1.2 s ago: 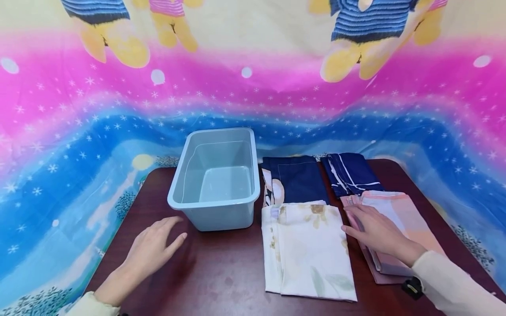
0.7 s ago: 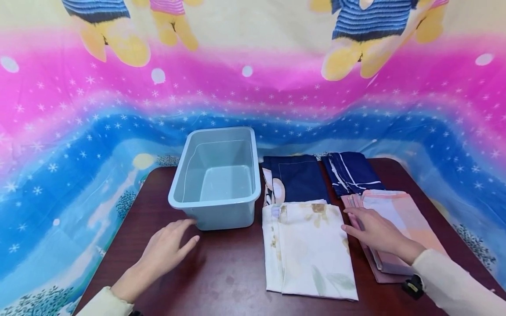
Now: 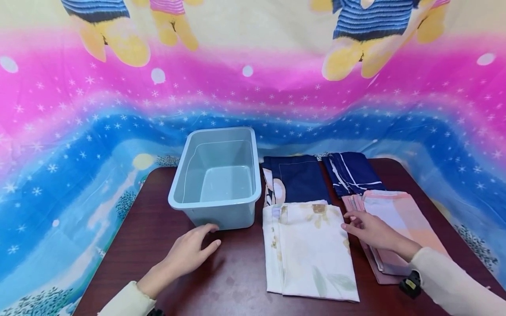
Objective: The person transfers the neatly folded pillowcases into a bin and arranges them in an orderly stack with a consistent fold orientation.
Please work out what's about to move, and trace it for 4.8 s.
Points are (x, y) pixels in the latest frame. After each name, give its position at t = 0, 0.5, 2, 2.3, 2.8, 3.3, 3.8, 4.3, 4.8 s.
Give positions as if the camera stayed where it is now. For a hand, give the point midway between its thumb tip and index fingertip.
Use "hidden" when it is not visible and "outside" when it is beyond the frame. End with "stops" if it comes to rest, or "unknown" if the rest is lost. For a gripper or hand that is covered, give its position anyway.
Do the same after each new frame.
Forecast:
left hand: (221, 236) (234, 238) (259, 239) (263, 239) (267, 235) (268, 233) (270, 233) (278, 235) (281, 239)
right hand: (345, 223) (345, 223) (344, 232) (338, 234) stops

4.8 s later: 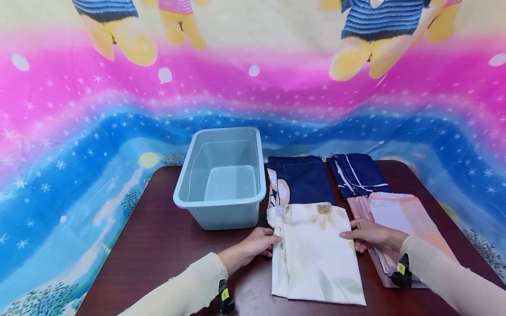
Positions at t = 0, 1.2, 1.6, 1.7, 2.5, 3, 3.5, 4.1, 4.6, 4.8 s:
white floral pillowcase: (315, 251) (314, 251) (313, 250) (313, 251) (315, 248) (317, 239) (321, 233) (324, 228) (321, 218) (318, 215)
left hand: (285, 240) (291, 244) (289, 238) (289, 238) (289, 232) (290, 227) (292, 220) (296, 211) (293, 202) (290, 198)
right hand: (344, 237) (346, 239) (347, 240) (347, 239) (352, 236) (351, 226) (353, 220) (363, 219) (358, 206) (360, 204)

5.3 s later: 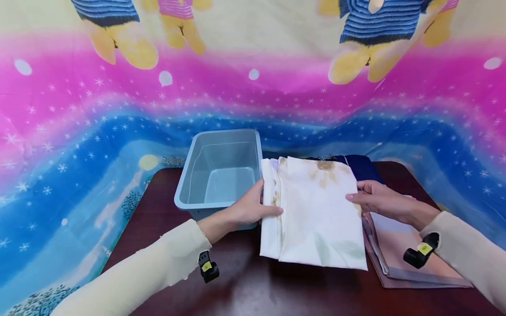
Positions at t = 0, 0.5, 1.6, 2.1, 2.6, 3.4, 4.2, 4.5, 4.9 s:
white floral pillowcase: (311, 211) (304, 204) (277, 190) (268, 186) (257, 180) (241, 172) (229, 163) (225, 159) (220, 153)
left hand: (284, 192) (275, 184) (250, 174) (242, 172) (232, 166) (218, 159) (207, 149) (203, 145) (199, 141)
right hand: (353, 199) (345, 191) (314, 173) (305, 171) (294, 166) (277, 158) (265, 149) (262, 143) (257, 138)

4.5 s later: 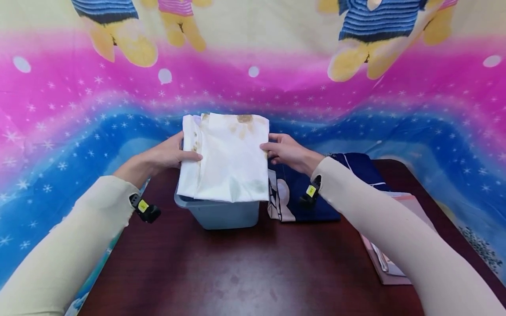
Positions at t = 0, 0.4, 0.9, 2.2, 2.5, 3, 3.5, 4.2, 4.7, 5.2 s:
white floral pillowcase: (225, 156) (219, 150) (219, 149) (221, 164) (222, 167) (223, 168) (224, 169) (226, 173) (232, 184) (232, 184)
left hand: (202, 143) (198, 139) (197, 137) (199, 153) (200, 156) (201, 157) (200, 158) (203, 165) stops
right hand: (261, 141) (256, 136) (254, 137) (249, 154) stops

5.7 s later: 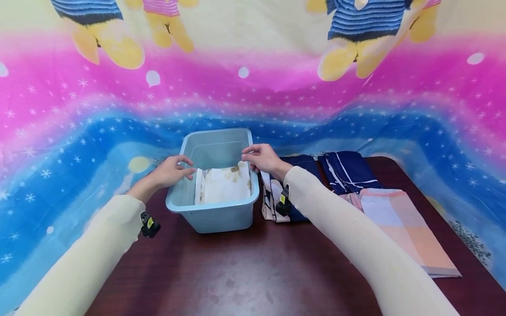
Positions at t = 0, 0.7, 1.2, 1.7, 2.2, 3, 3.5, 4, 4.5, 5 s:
left hand: (196, 167) (195, 164) (202, 168) (215, 177) (229, 188) (244, 205) (253, 213) (266, 222) (273, 226) (281, 227)
right hand: (244, 155) (251, 154) (265, 159) (271, 169) (280, 172) (291, 183) (297, 188) (305, 189) (309, 189) (317, 187)

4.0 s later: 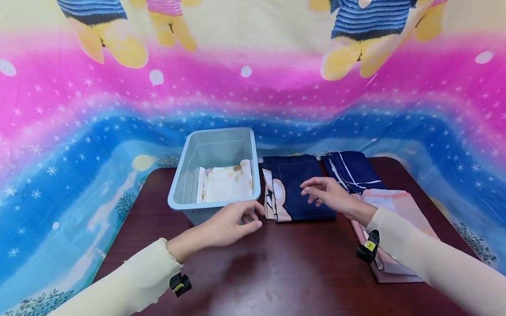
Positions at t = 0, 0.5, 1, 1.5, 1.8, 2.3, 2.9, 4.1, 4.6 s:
left hand: (266, 221) (274, 225) (282, 226) (287, 213) (289, 205) (291, 200) (288, 198) (285, 200) (281, 197)
right hand: (306, 189) (311, 189) (319, 187) (321, 185) (320, 183) (319, 182) (325, 181) (330, 182) (329, 191)

